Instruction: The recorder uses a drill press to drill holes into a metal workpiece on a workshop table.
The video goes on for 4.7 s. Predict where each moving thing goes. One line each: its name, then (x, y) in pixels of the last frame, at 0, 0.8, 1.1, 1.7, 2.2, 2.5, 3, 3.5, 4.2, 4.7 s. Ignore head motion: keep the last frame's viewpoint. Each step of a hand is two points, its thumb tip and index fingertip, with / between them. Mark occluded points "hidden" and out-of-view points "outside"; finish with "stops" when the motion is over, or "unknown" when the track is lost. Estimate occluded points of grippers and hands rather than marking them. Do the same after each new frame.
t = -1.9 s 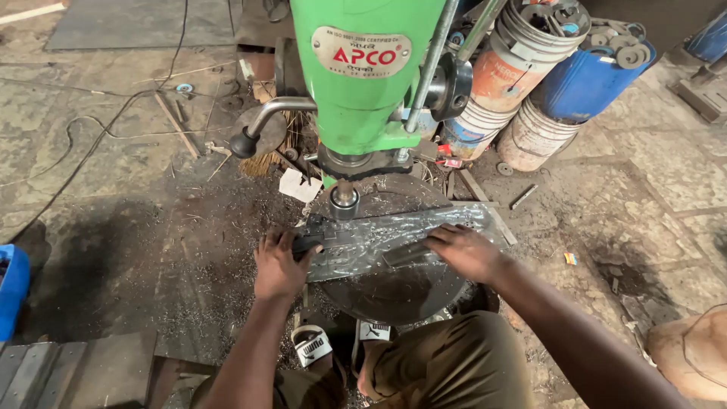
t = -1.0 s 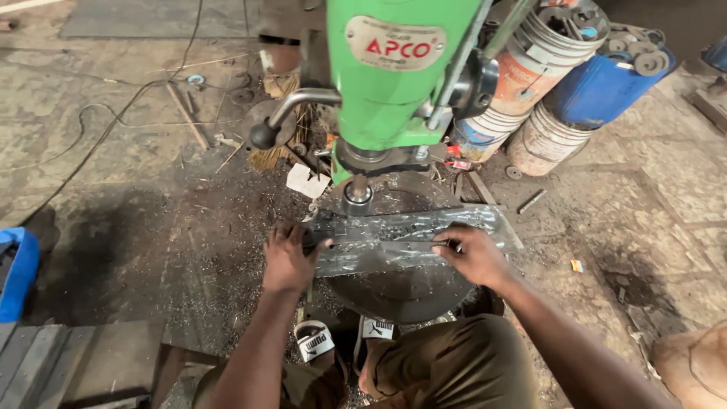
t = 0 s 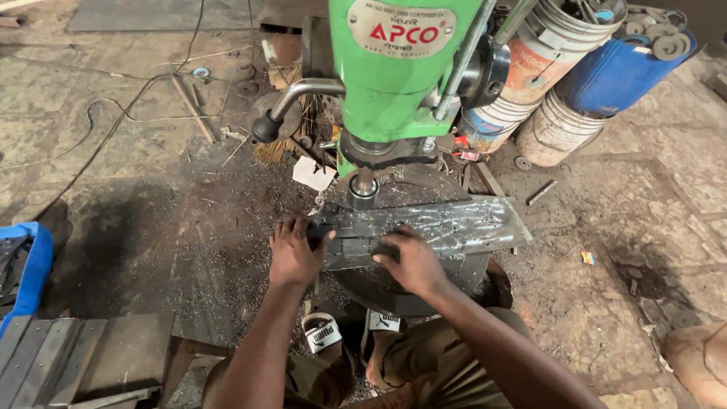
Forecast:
dark flat metal strip: (352, 245) (347, 240) (342, 243) stops
left hand: (331, 236)/(307, 221) (339, 255)/(317, 222) (331, 257)/(311, 220) (313, 257)/(302, 237) (313, 257)/(300, 240) (313, 256)/(299, 239) (317, 256)/(305, 241) (317, 257)/(302, 240) stops
right hand: (377, 259)/(383, 238) (370, 253)/(377, 237) (365, 253)/(371, 238) stops

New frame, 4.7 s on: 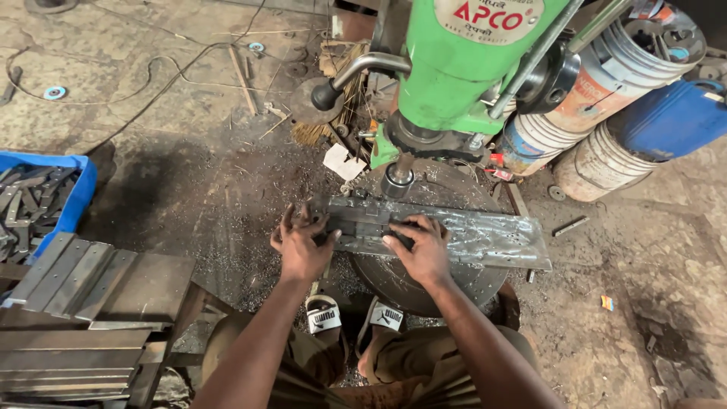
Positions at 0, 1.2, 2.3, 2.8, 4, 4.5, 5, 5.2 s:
drill press feed lever with black grip: (602, 20) (602, 20) (602, 20) (602, 20) (602, 20) (602, 20) (628, 23) (613, 135)
left hand: (337, 238)/(326, 218) (339, 237)/(329, 221) (339, 237)/(327, 219) (333, 239)/(331, 218) (358, 237)/(352, 227) (348, 238)/(343, 224) (355, 234)/(350, 224) (358, 235)/(352, 223)

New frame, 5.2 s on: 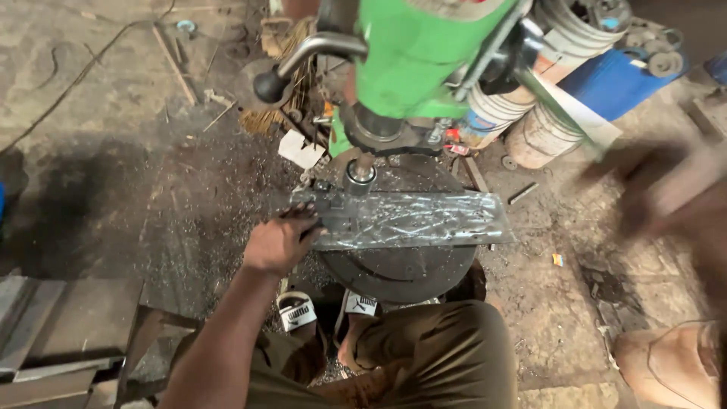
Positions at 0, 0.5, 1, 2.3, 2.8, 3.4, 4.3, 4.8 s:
drill press feed lever with black grip: (571, 111) (483, 153) (467, 115) (457, 115) hidden hidden hidden (486, 147)
left hand: (321, 234)/(314, 222) (320, 233)/(310, 222) (322, 228)/(316, 209) (326, 224)/(316, 207) (326, 227)/(316, 209) (325, 229)/(316, 211) (325, 232)/(318, 216) (333, 230)/(322, 220)
right hand: (607, 238)/(600, 235) (452, 204)/(455, 179) (439, 147)/(438, 148) (437, 114)/(435, 116) (444, 110)/(441, 119) (443, 142)/(444, 144) (439, 114)/(442, 108) (454, 187)/(496, 146)

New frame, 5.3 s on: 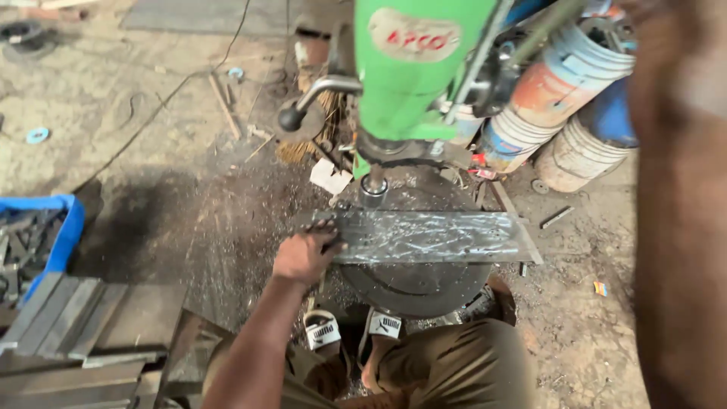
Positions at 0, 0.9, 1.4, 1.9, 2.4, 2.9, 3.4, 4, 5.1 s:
dark flat metal strip: (341, 237) (331, 240) (330, 242) (332, 240) (334, 242) (332, 242) (339, 237) (339, 242) (362, 259)
drill press feed lever with black grip: (551, 28) (530, 31) stops
left hand: (343, 249)/(333, 235) (292, 237)/(290, 222) (319, 249)/(304, 234) (322, 250)/(313, 235) (329, 248)/(318, 240) (327, 252)/(321, 241) (336, 250)/(333, 236) (345, 256)/(336, 241) (356, 273)/(348, 265)
right hand: outside (464, 331)/(467, 322) (462, 332)/(463, 326) (463, 328)/(464, 323) (464, 330)/(464, 323) (465, 332)/(464, 324) (465, 330)/(466, 322) (462, 329)/(462, 320) (456, 323)/(456, 316)

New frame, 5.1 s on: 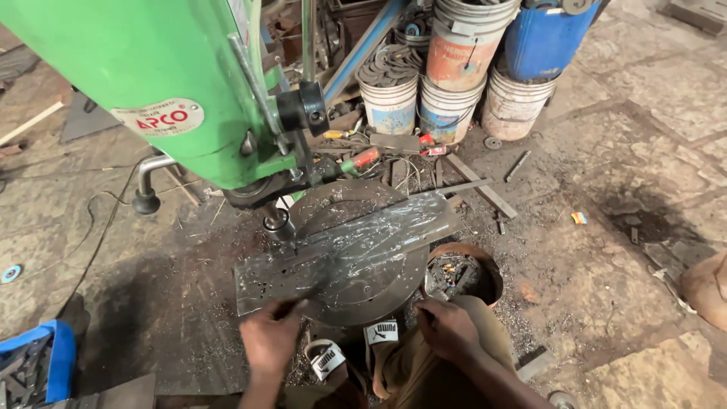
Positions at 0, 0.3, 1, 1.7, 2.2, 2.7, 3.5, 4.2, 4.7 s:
dark flat metal strip: (304, 286) (288, 284) (290, 281) (290, 278) (288, 280) (293, 277) (302, 275) stops
left hand: (301, 303)/(293, 297) (271, 297)/(267, 296) (282, 297)/(270, 284) (282, 293)/(265, 278) (283, 298)/(266, 282) (278, 294)/(261, 281) (283, 294)/(266, 282) stops
right hand: (418, 314)/(418, 306) (419, 313)/(417, 307) (420, 316)/(418, 307) (466, 284)/(475, 265) (469, 285)/(474, 270) (462, 287)/(460, 279) (338, 265)/(332, 249) (333, 266)/(328, 249) (339, 272)/(338, 257)

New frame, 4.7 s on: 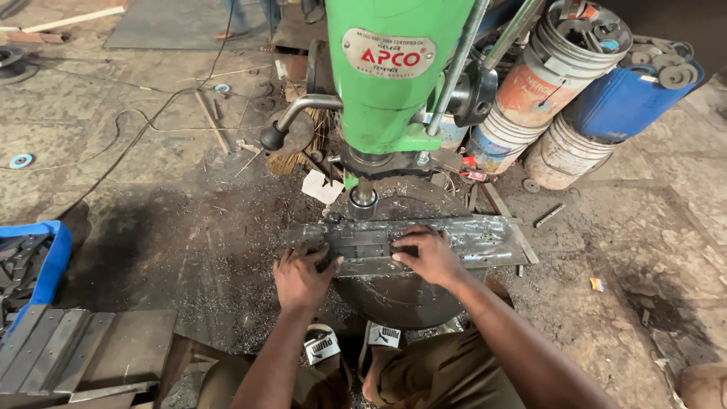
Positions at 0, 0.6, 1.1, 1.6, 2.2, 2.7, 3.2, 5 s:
right hand: (395, 260)/(396, 246) (392, 261)/(392, 243) (394, 261)/(392, 247) (397, 262)/(397, 246) (403, 260)/(402, 245) (402, 260)/(400, 244) (403, 258)/(402, 243) outside

